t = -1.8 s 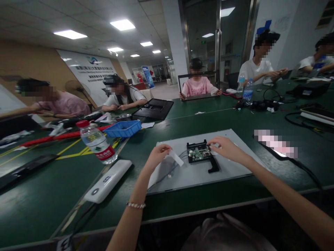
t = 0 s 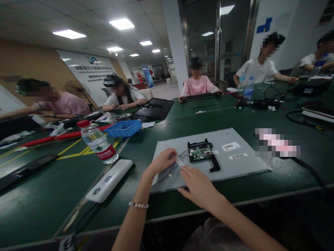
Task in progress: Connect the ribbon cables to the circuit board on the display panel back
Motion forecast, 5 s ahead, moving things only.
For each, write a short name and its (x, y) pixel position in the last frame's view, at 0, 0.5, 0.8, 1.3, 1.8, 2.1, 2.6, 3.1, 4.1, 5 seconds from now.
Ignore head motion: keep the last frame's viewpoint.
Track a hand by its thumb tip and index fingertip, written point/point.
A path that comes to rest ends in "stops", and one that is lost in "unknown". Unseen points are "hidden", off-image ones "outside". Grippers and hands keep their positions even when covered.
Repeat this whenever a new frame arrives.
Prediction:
long white tape strip: (179, 162) (179, 161) (178, 160) (177, 159) (172, 156) (170, 157) (170, 158) (170, 159) (169, 156) (169, 156)
short white tape strip: (215, 153) (215, 153) (215, 153) (217, 151) (222, 148) (222, 148) (221, 147) (220, 147) (220, 147) (214, 151)
left hand: (176, 158)/(177, 157) (177, 157)/(178, 149) (174, 154)/(174, 148) (172, 153)/(175, 152) (167, 151)/(171, 150) (165, 151)/(170, 149) (166, 150)/(169, 145) (170, 149)/(174, 144) (207, 150)/(211, 149) (211, 155)/(216, 153)
right hand: (180, 189)/(179, 173) (195, 173)/(189, 164) (220, 149)/(215, 145) (219, 150)/(218, 151) (225, 145)/(223, 145) (223, 144)/(220, 142) (222, 148)/(219, 144) (223, 148)/(218, 143) (220, 147)/(218, 148) (215, 151)/(214, 151)

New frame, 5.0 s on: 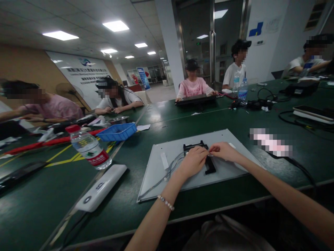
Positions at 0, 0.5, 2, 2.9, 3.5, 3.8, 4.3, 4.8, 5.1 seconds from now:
long white tape strip: (164, 160) (164, 160) (177, 165) (177, 170) (178, 167) (178, 167) (173, 161) (169, 155) (169, 154)
left hand: (206, 158)/(212, 156) (207, 157)/(211, 154) (171, 157)/(173, 157) (175, 167)/(175, 164) (175, 165)/(175, 164) (173, 161)/(174, 161) (182, 171)/(181, 167) (168, 162)/(170, 164) (173, 164)/(172, 166)
right hand: (211, 153)/(210, 154) (212, 153)/(210, 152) (194, 169)/(186, 157) (183, 210)/(175, 179) (194, 178)/(187, 165) (214, 150)/(210, 149) (212, 155)/(209, 152) (211, 155)/(209, 152) (212, 155)/(211, 154)

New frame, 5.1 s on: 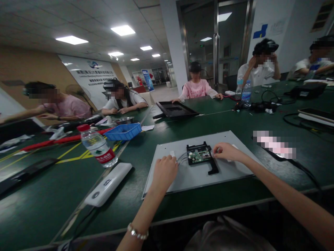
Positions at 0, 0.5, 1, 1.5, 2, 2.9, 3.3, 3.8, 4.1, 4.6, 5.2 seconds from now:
short white tape strip: (213, 154) (219, 151) (220, 150) (218, 152) (216, 150) (217, 151) (217, 150) (216, 150) (216, 150) stops
left hand: (177, 163)/(175, 165) (199, 162)/(191, 144) (205, 160)/(196, 143) (205, 160)/(196, 144) (194, 149)/(193, 142) (195, 142)/(195, 137) (200, 142)/(199, 139) (193, 145)/(197, 142) (194, 148)/(196, 145) stops
right hand: (215, 156)/(214, 155) (221, 151)/(219, 150) (222, 148)/(220, 148) (220, 156)/(217, 152) (219, 151)/(217, 153) (218, 152)/(217, 153) (206, 146)/(203, 141) (204, 138)/(201, 139) (204, 143)/(202, 146) (205, 143)/(202, 143) (219, 150)/(217, 150)

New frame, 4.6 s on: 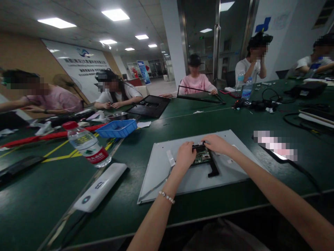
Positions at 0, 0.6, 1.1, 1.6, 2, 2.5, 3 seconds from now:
left hand: (193, 149)/(194, 144) (194, 150)/(195, 145) (194, 149)/(195, 146) (213, 158)/(219, 156) (211, 157)/(217, 155) (211, 159)/(218, 157) (212, 160)/(215, 159)
right hand: (205, 144)/(201, 143) (219, 152)/(217, 151) (219, 151)/(217, 151) (215, 153)/(214, 152) (216, 152)/(214, 152) (216, 152)/(214, 152) (215, 155)/(215, 155)

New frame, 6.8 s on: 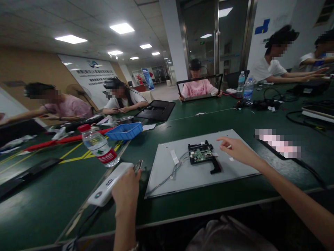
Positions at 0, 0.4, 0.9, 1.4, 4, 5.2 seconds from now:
dark-framed eyeglasses: (138, 168) (139, 171) (134, 182) stops
left hand: (141, 170)/(136, 175) (142, 173)/(134, 177) (173, 154)/(174, 146) (173, 148)/(172, 149) (206, 150)/(207, 143) (200, 155)/(206, 149)
right hand: (221, 147)/(216, 142) (217, 152)/(213, 150) (216, 154)/(215, 154) (219, 149)/(218, 149) (220, 146)/(216, 146) (189, 147)/(187, 149)

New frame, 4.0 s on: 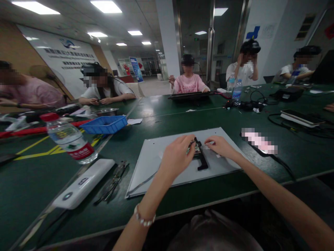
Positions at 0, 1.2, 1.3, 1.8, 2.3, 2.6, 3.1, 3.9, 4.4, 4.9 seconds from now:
left hand: (194, 148)/(196, 141) (188, 154)/(194, 147) (185, 149)/(190, 142) (181, 148)/(182, 141) (181, 149)/(182, 141) (181, 149)/(182, 141) (181, 149)/(181, 139) (193, 150)/(196, 144) (195, 150)/(200, 144) (197, 152)/(200, 144)
right hand: (208, 145)/(205, 144) (177, 144)/(175, 147) (182, 136)/(179, 138) (192, 142)/(190, 142) (185, 138)/(184, 140) (184, 142)/(183, 144) (188, 140)/(184, 139) (208, 146)/(205, 146) (204, 145)/(203, 147) (204, 146)/(204, 146)

